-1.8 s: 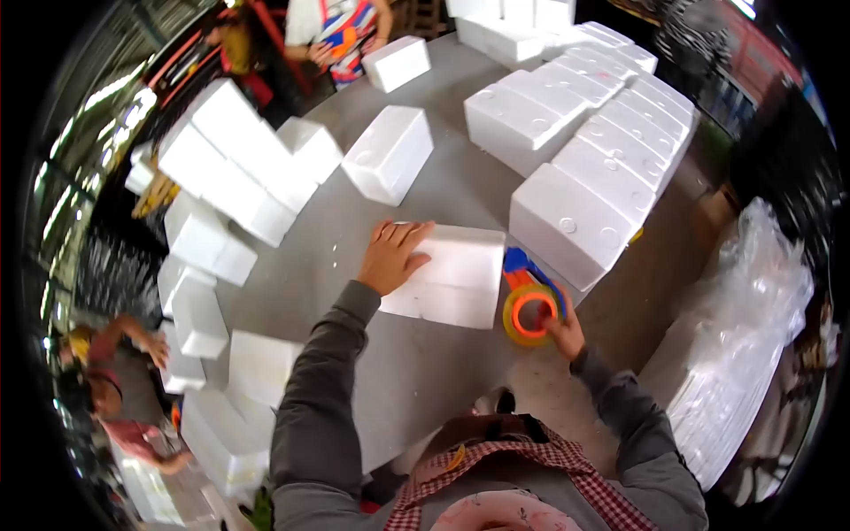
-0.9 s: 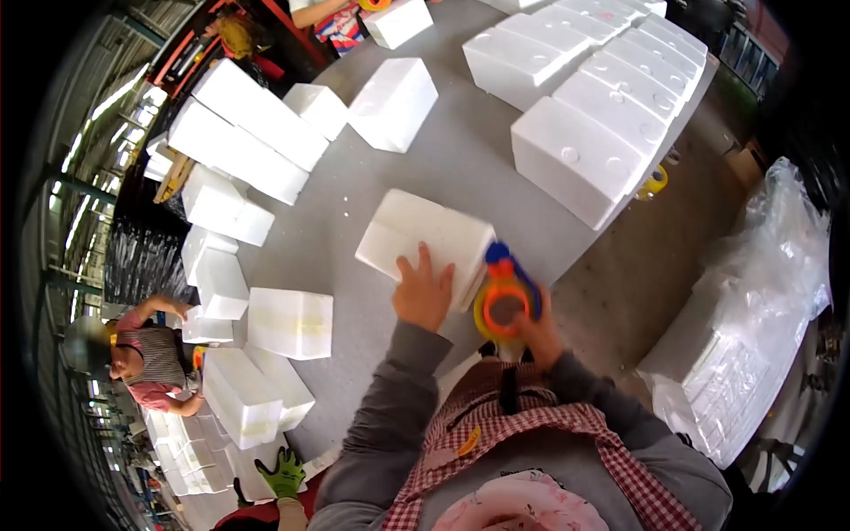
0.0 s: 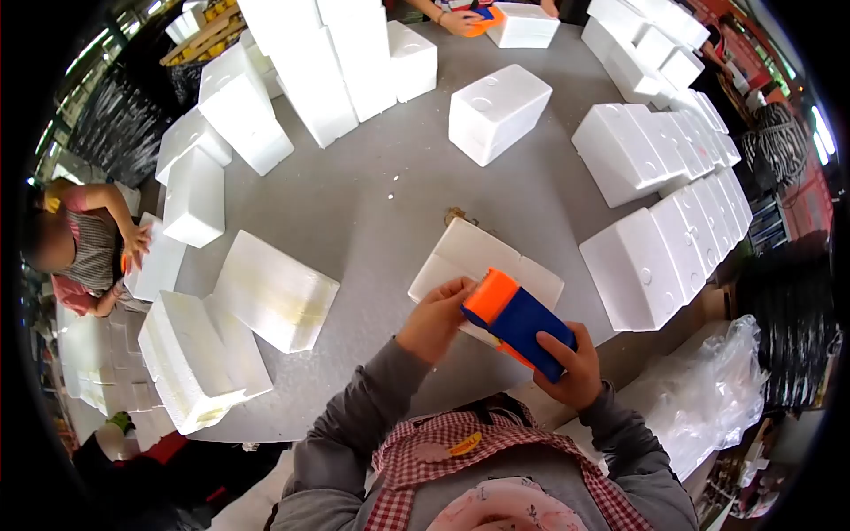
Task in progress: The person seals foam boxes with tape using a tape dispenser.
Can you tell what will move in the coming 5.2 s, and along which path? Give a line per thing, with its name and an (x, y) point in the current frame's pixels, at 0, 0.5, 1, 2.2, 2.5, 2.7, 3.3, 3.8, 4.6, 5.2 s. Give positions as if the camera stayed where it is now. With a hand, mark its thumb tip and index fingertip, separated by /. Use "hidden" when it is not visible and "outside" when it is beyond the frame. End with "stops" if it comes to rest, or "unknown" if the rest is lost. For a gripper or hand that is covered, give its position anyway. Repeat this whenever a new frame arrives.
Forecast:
blue and orange tape dispenser: (518, 323) (515, 294) (563, 303) (514, 393) (591, 323) (530, 289) (696, 369) (587, 333) (507, 315) (509, 321)
white foam box: (483, 272) (490, 290) (484, 276) (471, 279) (475, 273) (431, 272) (226, 298) stops
white foam box: (631, 272) (631, 272) (631, 272) (631, 272) (631, 272) (631, 272) (631, 272) (512, 294) (461, 346) (487, 324)
left hand: (470, 283)/(483, 292) (455, 278)/(463, 251) (461, 264)/(446, 225) (522, 279)/(513, 244) (407, 281)/(375, 258) (359, 260)/(348, 264) (604, 222)/(587, 205) (477, 279)/(457, 267) (425, 264)/(435, 265) (452, 307)/(458, 279)
right hand: (542, 369)/(539, 336) (548, 331)/(526, 295) (570, 326)/(585, 290) (535, 405)/(536, 366) (602, 348)/(586, 316) (552, 320)/(523, 292) (683, 388)/(682, 353) (587, 361)/(577, 340) (555, 357)/(542, 321) (543, 360)/(528, 320)

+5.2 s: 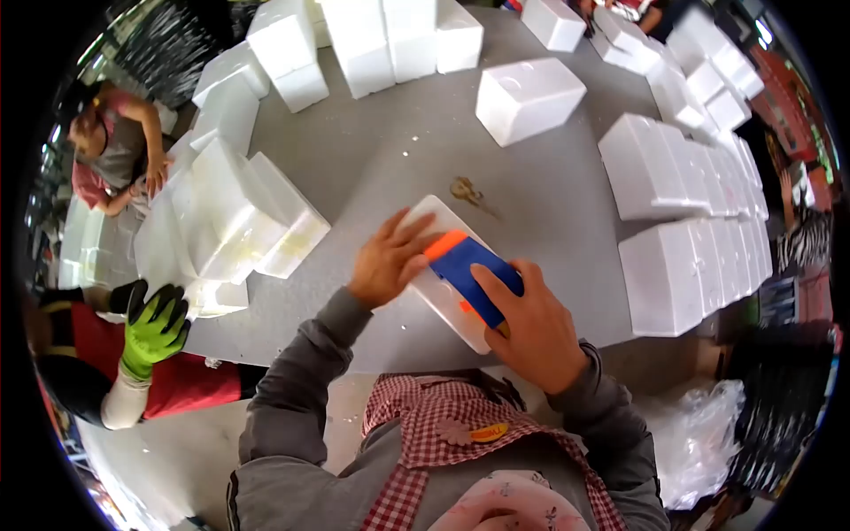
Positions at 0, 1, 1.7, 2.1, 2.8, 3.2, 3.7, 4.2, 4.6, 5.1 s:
blue and orange tape dispenser: (473, 276) (524, 277) (526, 381) (483, 345) (441, 243) (548, 335) (535, 287) (513, 244) (518, 311) (509, 365)
white foam box: (449, 272) (475, 235) (463, 262) (452, 250) (450, 251) (455, 265) (447, 226) (446, 217) (428, 240) (230, 209)
left hand: (426, 256)/(439, 231) (455, 243)/(448, 215) (500, 266)/(505, 235) (413, 266)/(418, 270) (392, 210)/(387, 210) (403, 237)/(403, 210) (435, 214)/(416, 183) (462, 257)/(454, 227) (479, 241)/(468, 208) (380, 256)/(325, 222)
right hand: (500, 330)/(492, 278) (533, 290)/(548, 271) (534, 403)/(547, 371) (487, 390)/(487, 354) (471, 284)/(451, 241) (532, 330)/(532, 292) (487, 299)/(478, 265) (527, 278)/(525, 250) (532, 344)/(545, 310) (533, 378)/(519, 341)

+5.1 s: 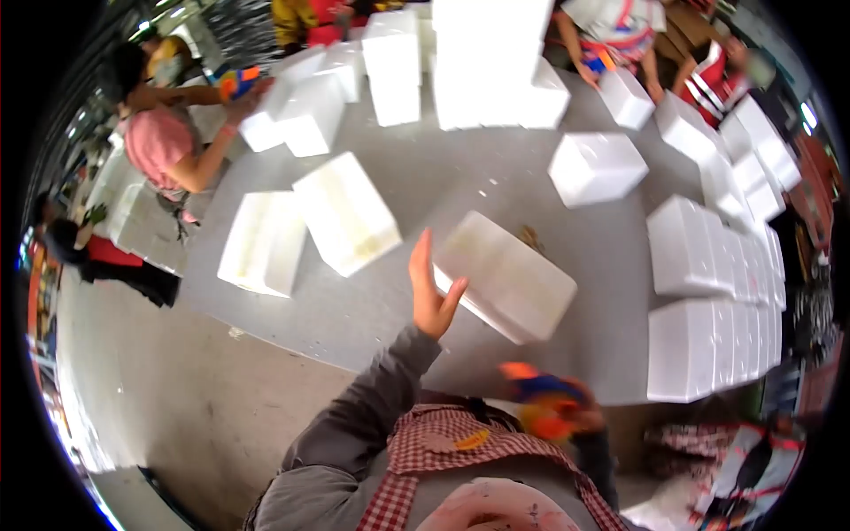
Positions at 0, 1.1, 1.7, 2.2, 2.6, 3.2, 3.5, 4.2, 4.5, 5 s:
blue and orange tape dispenser: (547, 400) (668, 179) (585, 330) (561, 344) (525, 310) (577, 404) (597, 333) (481, 396) (518, 406) (526, 401)
white foam box: (596, 167) (604, 160) (516, 267) (455, 260) (455, 260) (559, 302) (596, 283) (529, 298) (527, 318) (524, 303)
left hand: (466, 279)/(427, 236) (581, 177)/(553, 162) (481, 255)/(486, 233) (518, 311)/(525, 312) (455, 249)/(452, 251) (489, 321)/(514, 277) (555, 251)/(575, 233) (512, 312)/(520, 281) (535, 331)/(552, 306) (486, 327)/(495, 332)
right hand: (566, 414)/(560, 380) (672, 190)/(667, 179) (597, 316)/(592, 292) (560, 391)/(584, 357) (545, 354)/(541, 310) (569, 432)/(584, 409) (597, 353)/(617, 330) (481, 407)/(511, 398) (504, 426)/(527, 412) (512, 434)/(538, 412)

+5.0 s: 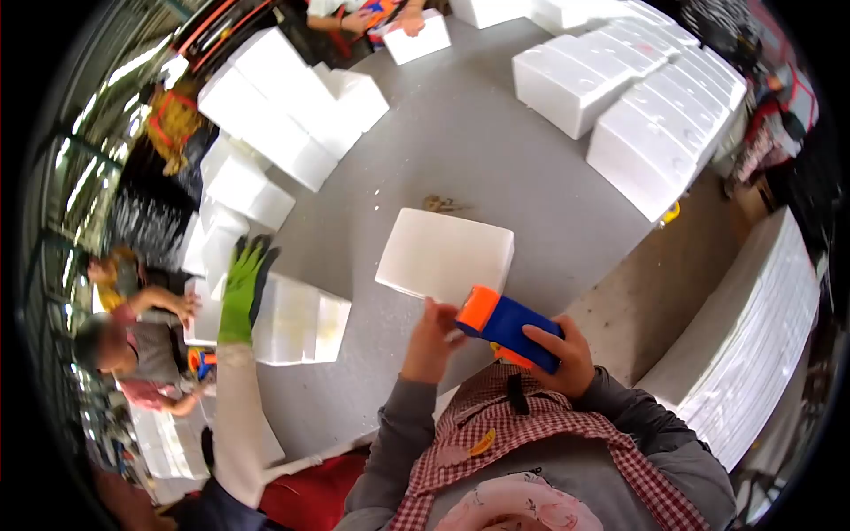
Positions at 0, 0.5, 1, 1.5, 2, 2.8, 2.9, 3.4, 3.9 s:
blue and orange tape dispenser: (509, 329) (425, 244) (556, 284) (539, 257) (552, 306) (598, 307) (586, 256) (502, 235) (680, 202)
white foam box: (445, 258) (455, 270) (451, 266) (472, 202) (484, 222) (479, 228) (478, 237) (331, 261) (331, 261)
white foam box: (639, 163) (639, 163) (639, 163) (639, 163) (639, 163) (639, 163) (639, 163) (639, 163) (615, 171)
left hand: (431, 302)/(448, 298) (387, 247)/(390, 252) (374, 263)/(376, 249) (446, 177)/(425, 160) (490, 241)/(471, 216) (418, 253)/(382, 240) (409, 261)/(386, 251) (409, 135)/(401, 124) (580, 154)/(557, 152)
right hand: (529, 363)/(522, 330) (467, 269)/(432, 239) (582, 314)/(561, 280) (544, 274)/(560, 248) (562, 313)/(568, 285) (612, 314)/(591, 295) (602, 282)/(580, 270) (534, 247)/(516, 240) (678, 218)/(673, 203)

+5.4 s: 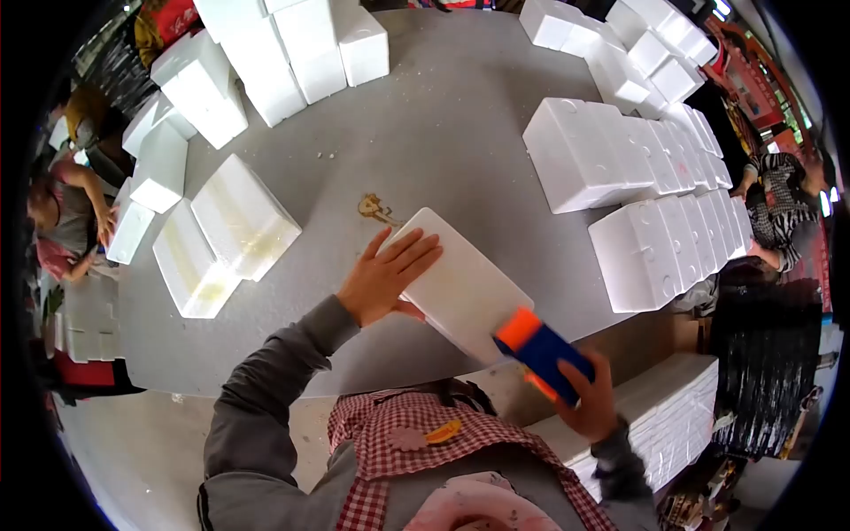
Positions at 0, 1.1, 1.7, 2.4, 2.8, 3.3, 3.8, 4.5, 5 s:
blue and orange tape dispenser: (542, 354) (453, 390) (432, 395) (471, 296) (507, 391) (442, 370) (436, 401) (466, 412) (258, 262)
white foam box: (456, 284) (464, 290) (467, 300) (456, 280) (459, 287) (405, 256) (387, 300) (371, 310) (184, 250)
left hand: (418, 317)/(440, 248) (466, 319)/(467, 278) (447, 304)/(453, 285) (415, 218)/(414, 214) (391, 246)/(406, 230) (374, 244)/(365, 213) (404, 316)/(392, 285) (320, 310)/(286, 279) (130, 232)/(113, 219)
right hand: (556, 392)/(559, 361) (451, 405)/(482, 390) (432, 420)/(448, 395) (482, 344)/(481, 298) (499, 425)/(519, 404) (436, 378)/(469, 356) (446, 413)/(465, 388) (479, 433)/(470, 390) (287, 339)/(289, 288)

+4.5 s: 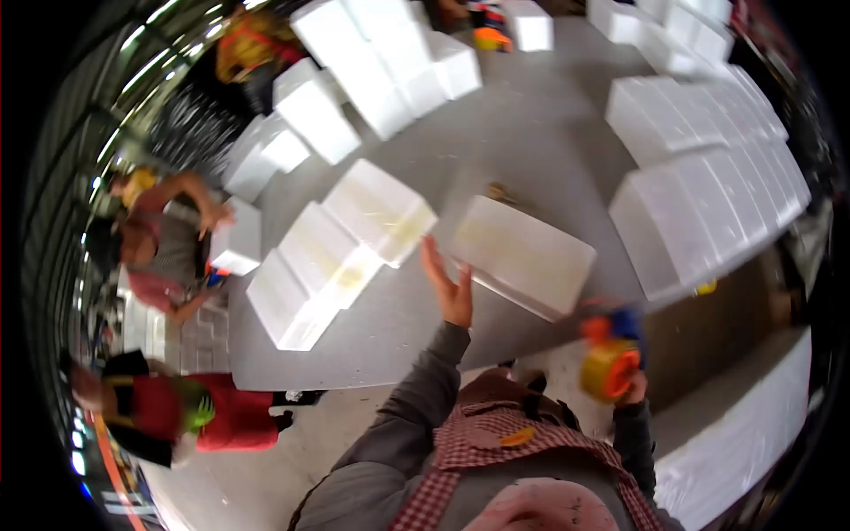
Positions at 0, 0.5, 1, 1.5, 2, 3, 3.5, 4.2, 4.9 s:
blue and orange tape dispenser: (610, 353) (436, 199) (704, 300) (650, 305) (568, 255) (650, 276) (618, 295) (578, 322) (571, 197)
white foam box: (522, 258) (336, 222) (321, 218) (321, 218) (321, 218) hidden hidden hidden hidden
white foam box: (664, 232) (664, 232) (659, 229) (543, 265) (543, 265) (576, 219) (548, 222) (567, 233) (564, 255)
left hand: (475, 264)/(441, 240) (289, 192)/(266, 185) (641, 183)/(626, 183) (569, 250)/(570, 251) (493, 213)/(498, 214) (590, 191)/(599, 168) (568, 254)/(563, 221) (599, 243)/(595, 216) (514, 202)/(511, 203)
right hand: (624, 369)/(609, 332) (468, 257)/(463, 223) (681, 302)/(688, 295) (654, 341)/(673, 304) (601, 305)/(585, 258) (644, 302)/(660, 281) (615, 311)/(633, 287) (591, 350)/(603, 312) (595, 231)/(574, 195)

